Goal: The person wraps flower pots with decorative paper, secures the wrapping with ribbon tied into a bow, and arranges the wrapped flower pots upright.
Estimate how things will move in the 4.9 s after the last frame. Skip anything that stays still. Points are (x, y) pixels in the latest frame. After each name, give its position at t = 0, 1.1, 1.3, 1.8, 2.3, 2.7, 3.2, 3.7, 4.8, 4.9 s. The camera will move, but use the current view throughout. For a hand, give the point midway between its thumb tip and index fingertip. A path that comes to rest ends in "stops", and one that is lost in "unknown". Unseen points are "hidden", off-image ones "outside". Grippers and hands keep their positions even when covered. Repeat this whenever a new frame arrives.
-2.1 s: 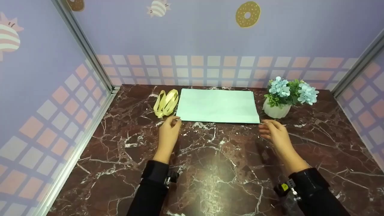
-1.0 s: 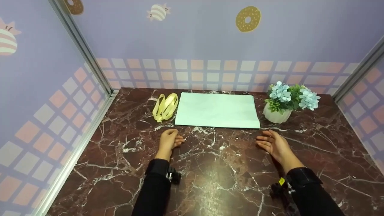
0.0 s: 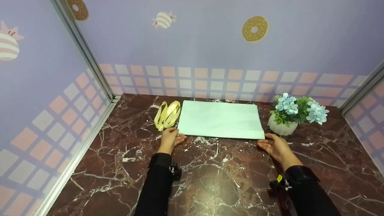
light blue wrapping paper: (221, 119) (221, 120) (222, 120) (222, 119) (223, 118) (223, 119) (224, 118) (221, 136) (226, 143) (226, 144)
left hand: (175, 126) (174, 126) (174, 126) (174, 126) (175, 126) (176, 126) (175, 131) (176, 137) (180, 132) (180, 132)
right hand: (265, 131) (261, 133) (261, 132) (262, 132) (263, 135) (262, 135) (263, 137) (261, 139) (265, 135) (267, 135)

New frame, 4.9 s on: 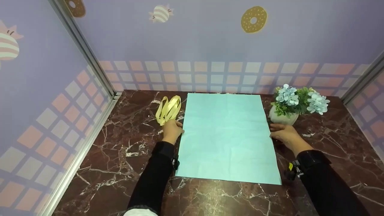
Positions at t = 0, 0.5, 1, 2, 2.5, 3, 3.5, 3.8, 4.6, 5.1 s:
white pot with blue flowers: (291, 106) (291, 106) (291, 106) (292, 105) (293, 105) (292, 109) (291, 114) (286, 116) (273, 120) (269, 121)
left hand: (181, 126) (188, 129) (210, 143) (210, 159) (210, 159) (212, 159) (218, 155) (228, 139) (247, 129) (247, 130)
right hand: (268, 126) (279, 123) (289, 115) (289, 109) (291, 110) unknown

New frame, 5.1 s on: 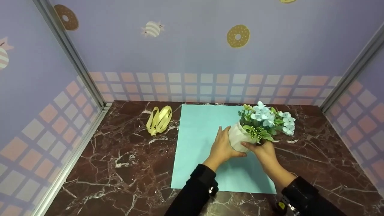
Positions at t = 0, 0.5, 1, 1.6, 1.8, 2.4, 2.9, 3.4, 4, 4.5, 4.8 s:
left hand: (235, 137) (235, 136) (232, 132) (235, 127) (236, 125) (242, 126) (238, 123) (237, 122) (234, 124) (218, 123) (205, 130)
right hand: (245, 133) (247, 137) (246, 153) (246, 132) (243, 125) (246, 123) (243, 122) (242, 123) stops

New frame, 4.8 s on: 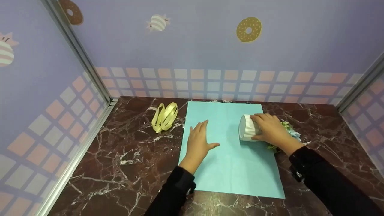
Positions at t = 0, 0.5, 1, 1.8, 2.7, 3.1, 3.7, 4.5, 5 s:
light blue wrapping paper: (229, 146) (229, 146) (229, 146) (228, 147) (227, 146) (227, 146) (230, 146) (238, 148) (241, 144)
white pot with blue flowers: (266, 131) (265, 131) (266, 132) (266, 132) (266, 132) (267, 132) (268, 133) (283, 137) (283, 137)
left hand: (211, 129) (193, 139) (180, 155) (180, 176) (182, 164) (179, 161) (188, 153) (218, 147) (237, 153)
right hand: (249, 125) (248, 123) (250, 125) (249, 124) (249, 125) (249, 124) (248, 123) (224, 105) (217, 102)

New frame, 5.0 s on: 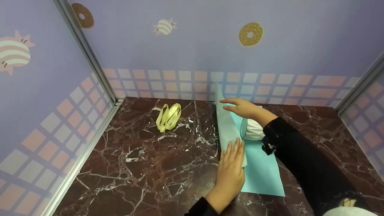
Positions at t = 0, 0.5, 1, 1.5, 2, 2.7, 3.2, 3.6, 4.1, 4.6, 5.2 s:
light blue wrapping paper: (243, 143) (246, 138) (252, 139) (253, 140) stops
left hand: (239, 151) (256, 157) (254, 162) (253, 169) (255, 171) (258, 173) (241, 170) (229, 182) (238, 186) (233, 169) (235, 175)
right hand: (220, 102) (240, 101) (257, 105) (262, 112) (262, 112) (246, 122) (248, 124) (248, 124) (247, 122) stops

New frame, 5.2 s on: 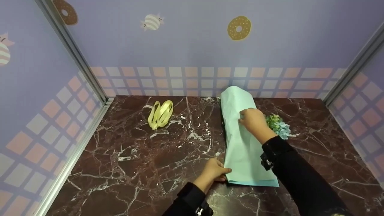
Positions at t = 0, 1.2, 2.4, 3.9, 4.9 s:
light blue wrapping paper: (246, 136) (252, 128) (255, 127) (255, 126) (249, 125)
white pot with blue flowers: (274, 125) (257, 109) (258, 108) (250, 105) (246, 103)
left hand: (228, 169) (270, 164) (201, 119) (199, 135) (200, 141)
right hand: (237, 115) (241, 119) (244, 120) (235, 116) (231, 119)

